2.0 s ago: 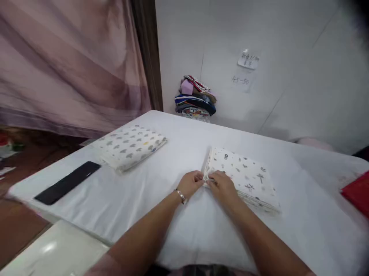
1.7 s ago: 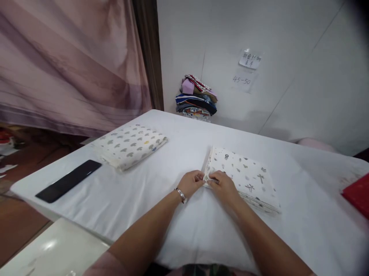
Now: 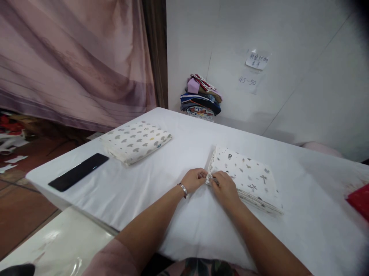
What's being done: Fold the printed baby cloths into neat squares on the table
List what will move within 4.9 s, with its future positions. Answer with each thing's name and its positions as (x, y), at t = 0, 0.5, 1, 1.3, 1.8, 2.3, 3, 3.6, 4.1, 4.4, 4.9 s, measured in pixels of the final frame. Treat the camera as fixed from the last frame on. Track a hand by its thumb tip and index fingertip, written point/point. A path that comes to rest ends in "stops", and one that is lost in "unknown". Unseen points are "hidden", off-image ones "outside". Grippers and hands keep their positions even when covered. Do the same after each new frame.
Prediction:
left hand: (205, 180)/(209, 177) (208, 179)/(207, 181) (209, 179)/(211, 180) (206, 176)/(205, 179) (208, 181)/(204, 184) stops
right hand: (213, 179)/(212, 180) (214, 179)/(212, 180) (213, 179)/(214, 179) (216, 178)/(216, 179) (213, 180)/(212, 180) (211, 182)/(210, 178) (222, 195)/(216, 183) (292, 216)/(283, 211) (276, 204)/(284, 216) (276, 203)/(279, 206) (245, 183)/(248, 174)

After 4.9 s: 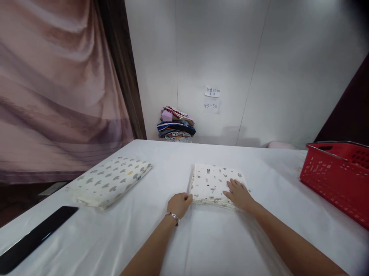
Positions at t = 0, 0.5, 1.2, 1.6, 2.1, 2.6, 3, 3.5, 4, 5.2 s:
white folded cloth with small animal and tree prints: (219, 183) (219, 183) (217, 186) (218, 186) (219, 185) (227, 185) (234, 186) (233, 182) stops
left hand: (191, 194)/(188, 205) (212, 180)/(206, 170) (207, 182)/(201, 173) (207, 172)/(202, 165) (203, 175)/(198, 165) (207, 191)/(200, 190) (210, 194)/(209, 195) (203, 177)/(202, 170) (202, 175)/(205, 173) (215, 182)/(219, 176)
right hand: (225, 192)/(227, 183) (225, 192)/(227, 182) (225, 177)/(228, 170) (225, 177)/(228, 170) (234, 177)/(236, 171) (249, 184)/(254, 174) (233, 184)/(230, 182) (225, 210)/(220, 198) stops

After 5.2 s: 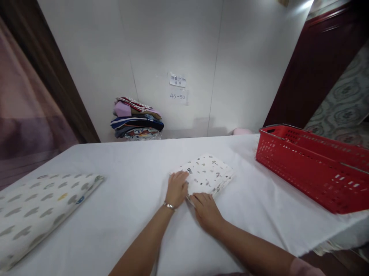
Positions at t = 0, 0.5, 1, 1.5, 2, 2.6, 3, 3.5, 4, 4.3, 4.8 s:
left hand: (185, 183)/(189, 174) (201, 197)/(203, 189) (207, 208)/(212, 197) (207, 208)/(212, 197) (207, 208)/(212, 199) (208, 211)/(212, 200) (210, 212)/(212, 199) (190, 177)/(182, 171) (188, 180)/(180, 172) (188, 177)/(181, 172) (182, 183)/(179, 181)
right hand: (198, 208)/(189, 198) (215, 202)/(208, 193) (232, 167)/(233, 173) (231, 171)/(232, 172) (217, 181)/(216, 174) (198, 180)/(197, 169) (183, 181)/(183, 171) (187, 180)/(183, 170) (193, 166)/(194, 159) (211, 159)/(214, 155) (212, 158)/(215, 155)

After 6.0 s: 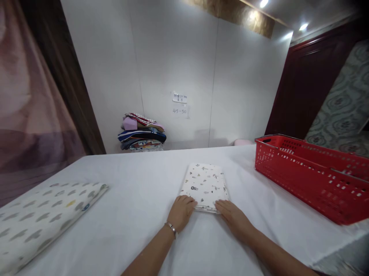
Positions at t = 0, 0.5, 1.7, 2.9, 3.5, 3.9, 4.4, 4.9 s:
left hand: (193, 208)/(199, 205) (200, 205)/(201, 197) (205, 191)/(202, 185) (200, 190)/(198, 183) unknown
right hand: (223, 214)/(214, 205) (229, 185)/(228, 189) (221, 177)/(223, 180) (221, 174)/(222, 177) (215, 169)/(218, 163) (210, 172)/(215, 167) (218, 182)/(219, 175) (223, 220)/(214, 203)

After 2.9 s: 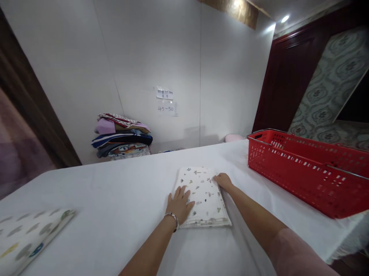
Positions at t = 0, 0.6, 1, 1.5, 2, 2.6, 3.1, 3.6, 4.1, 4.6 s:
white folded cloth with small animal and tree prints: (200, 195) (200, 197) (199, 197) (200, 195) (197, 196) (181, 210) (178, 206) (188, 213) (190, 217) (190, 218)
right hand: (215, 178)/(216, 181) (208, 173)/(210, 165) (203, 177)/(208, 170) (212, 189)/(212, 180) (220, 237)/(210, 217) (196, 241)/(188, 223) (207, 186)/(207, 181) (225, 209)/(223, 198) (200, 237)/(194, 237) (200, 236)/(196, 240)

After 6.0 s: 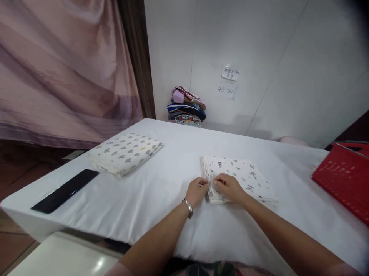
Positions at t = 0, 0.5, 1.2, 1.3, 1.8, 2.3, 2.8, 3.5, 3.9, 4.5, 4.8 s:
left hand: (208, 184)/(208, 185) (208, 187)/(207, 188) (210, 191)/(208, 188) (210, 191)/(208, 188) (209, 189)/(208, 189) (210, 173)/(206, 179) (209, 166)/(206, 171) (214, 159)/(207, 152) (215, 165)/(210, 157) stops
right hand: (216, 180)/(215, 184) (213, 197)/(215, 195) (217, 192)/(215, 194) (218, 192)/(215, 194) (216, 194)/(215, 197) (214, 202)/(211, 197) (217, 203)/(209, 196) (217, 205)/(210, 195) (237, 168)/(236, 159) (253, 170)/(255, 165) (258, 172)/(260, 164)

